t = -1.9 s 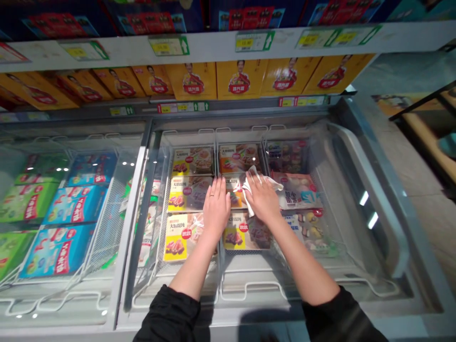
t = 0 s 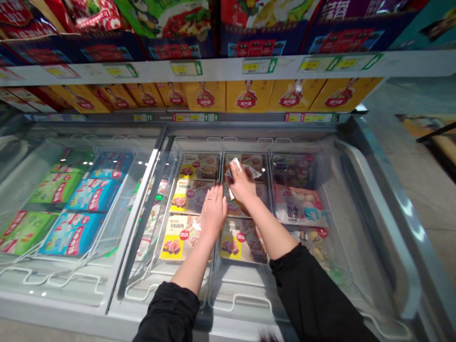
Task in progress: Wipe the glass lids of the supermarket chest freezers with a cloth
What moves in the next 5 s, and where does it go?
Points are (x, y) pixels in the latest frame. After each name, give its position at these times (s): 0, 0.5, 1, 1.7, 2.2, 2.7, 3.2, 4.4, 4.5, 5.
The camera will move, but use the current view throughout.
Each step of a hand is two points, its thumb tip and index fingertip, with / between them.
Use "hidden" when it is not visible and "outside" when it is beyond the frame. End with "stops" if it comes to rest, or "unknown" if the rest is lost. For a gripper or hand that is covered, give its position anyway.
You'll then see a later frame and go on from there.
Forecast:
white cloth: (242, 176) (268, 210) (297, 212) (330, 212) (357, 219) (364, 261) (345, 275) outside outside outside
left hand: (225, 200)/(225, 186) (232, 207)/(237, 192) (265, 221)/(266, 204) (271, 220)/(271, 204) (273, 221)/(272, 204) (273, 221)/(272, 205) (275, 224)/(272, 207) outside/(307, 324) outside/(304, 327) outside/(316, 341)
right hand: (232, 177)/(231, 164) (256, 216)/(256, 198) (286, 216)/(282, 199) (316, 215)/(315, 197) (340, 221)/(339, 203) (346, 266)/(340, 244) (329, 288)/(322, 264) outside outside outside

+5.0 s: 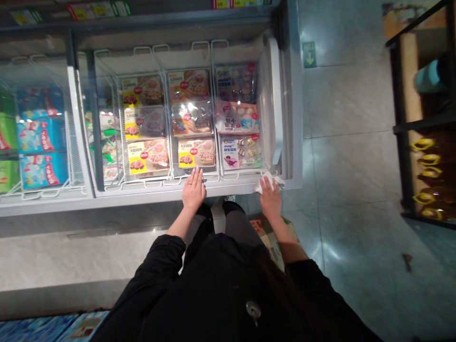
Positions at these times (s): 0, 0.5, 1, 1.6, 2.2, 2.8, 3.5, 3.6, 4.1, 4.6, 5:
white cloth: (269, 182) (303, 140) (307, 113) (304, 165) (219, 187) (156, 197) (128, 208) (127, 212) (182, 178) (204, 165) (191, 175)
left hand: (205, 186)/(204, 170) (258, 159)/(267, 141) (267, 136)/(274, 117) (264, 142)/(268, 125) (200, 184)/(200, 169) (120, 206)/(119, 191) (106, 197)/(103, 180) (108, 191)/(109, 176) (176, 174)/(181, 171) unknown
right hand: (263, 193)/(262, 180) (293, 149)/(295, 135) (298, 124)/(300, 108) (294, 172)/(296, 159) (213, 200)/(209, 185) (149, 207)/(151, 192) (123, 212)/(124, 202) (133, 196)/(135, 191) (199, 177)/(199, 169) (214, 172)/(209, 177) (205, 170)/(202, 173)

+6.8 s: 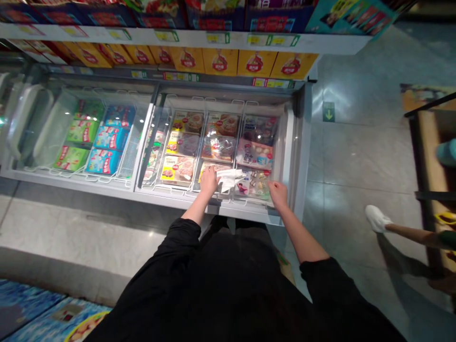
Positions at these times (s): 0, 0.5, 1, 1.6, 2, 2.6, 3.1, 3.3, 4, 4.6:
white cloth: (229, 179) (249, 186) (252, 180) (254, 190) (244, 173) (224, 165) (218, 153) (223, 155) (210, 154) (236, 191)
left hand: (223, 177)/(221, 168) (250, 196)/(258, 188) (254, 188)/(259, 178) (255, 195)/(263, 186) (247, 183)/(251, 172) (230, 170)/(231, 160) (223, 158)/(224, 148) (228, 161)/(230, 151) (212, 160)/(214, 150) (242, 199)/(245, 189)
right hand: (268, 182)/(273, 191) (269, 187)/(268, 179) (278, 180)/(278, 167) (281, 175)/(280, 164) (269, 172)/(269, 160) unknown

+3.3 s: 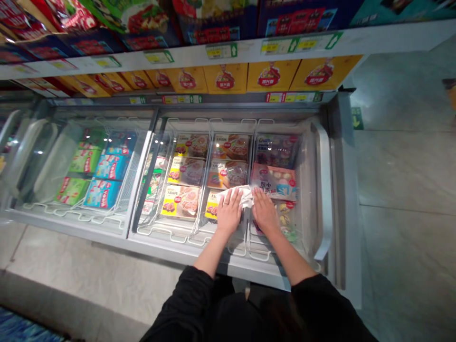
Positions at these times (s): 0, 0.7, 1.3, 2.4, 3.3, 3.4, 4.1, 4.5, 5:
white cloth: (235, 198) (218, 195) (255, 250) (230, 249) (212, 241) (215, 236) (218, 227) (215, 219) (208, 236)
left hand: (242, 206)/(244, 192) (221, 203)/(222, 190) (265, 264)/(268, 247) (232, 256)/(242, 244) (214, 249)/(219, 236) (215, 242)/(220, 230) (221, 232)/(223, 218) (219, 224)/(222, 211) (210, 239)/(214, 227)
right hand: (257, 206)/(252, 192) (256, 208)/(251, 194) (276, 248)/(276, 231) (256, 255)/(257, 238) (243, 255)/(251, 241) (238, 254)/(247, 240) (239, 251)/(243, 236) stops

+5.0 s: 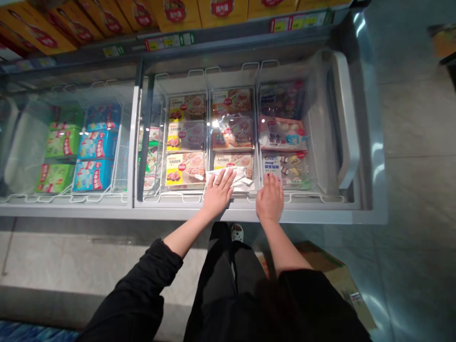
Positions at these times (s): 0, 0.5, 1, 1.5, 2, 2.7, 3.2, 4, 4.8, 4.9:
white cloth: (229, 180) (211, 190) (190, 179) (178, 162) (178, 145) (153, 130) (140, 122) (141, 156) (152, 172) (149, 184)
left hand: (231, 183)/(234, 168) (213, 197)/(216, 182) (192, 187)/(196, 173) (184, 170)/(186, 155) (182, 154)/(186, 140) (158, 139)/(158, 126) (146, 131)/(143, 118) (146, 160)/(145, 148) (152, 180)/(156, 167) (149, 191)/(155, 179)
right hand: (265, 190)/(267, 174) (261, 191)/(264, 177) (220, 180)/(216, 163) (202, 158)/(201, 144) (202, 157)/(199, 142) (199, 155)/(197, 138) (162, 143)/(152, 128) (163, 146)/(156, 132) (171, 184)/(167, 168) (171, 186)/(168, 169)

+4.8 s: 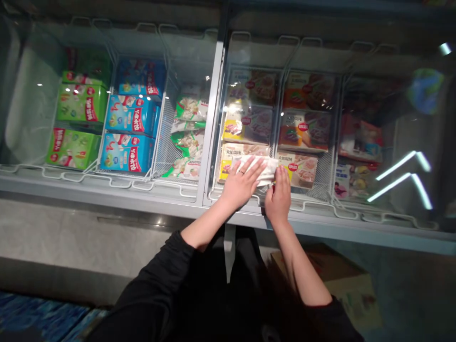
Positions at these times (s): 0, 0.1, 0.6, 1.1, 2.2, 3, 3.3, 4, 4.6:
white cloth: (256, 171) (250, 186) (241, 199) (235, 185) (171, 188) (154, 173) (170, 157) (157, 149) (155, 133)
left hand: (254, 181)/(264, 166) (249, 195)/(263, 182) (246, 212)/(258, 198) (237, 196)/(242, 180) (138, 180)/(131, 166) (136, 172)/(138, 156) (137, 172)/(137, 154) (133, 168)/(136, 152) (138, 131)/(133, 112)
right hand: (274, 189)/(278, 170) (274, 191)/(278, 171) (270, 195)/(272, 176) (270, 195)/(271, 176) (178, 213)/(172, 197) (153, 184)/(151, 165) (165, 171)/(166, 151) (157, 161)/(152, 142) (155, 146)/(147, 127)

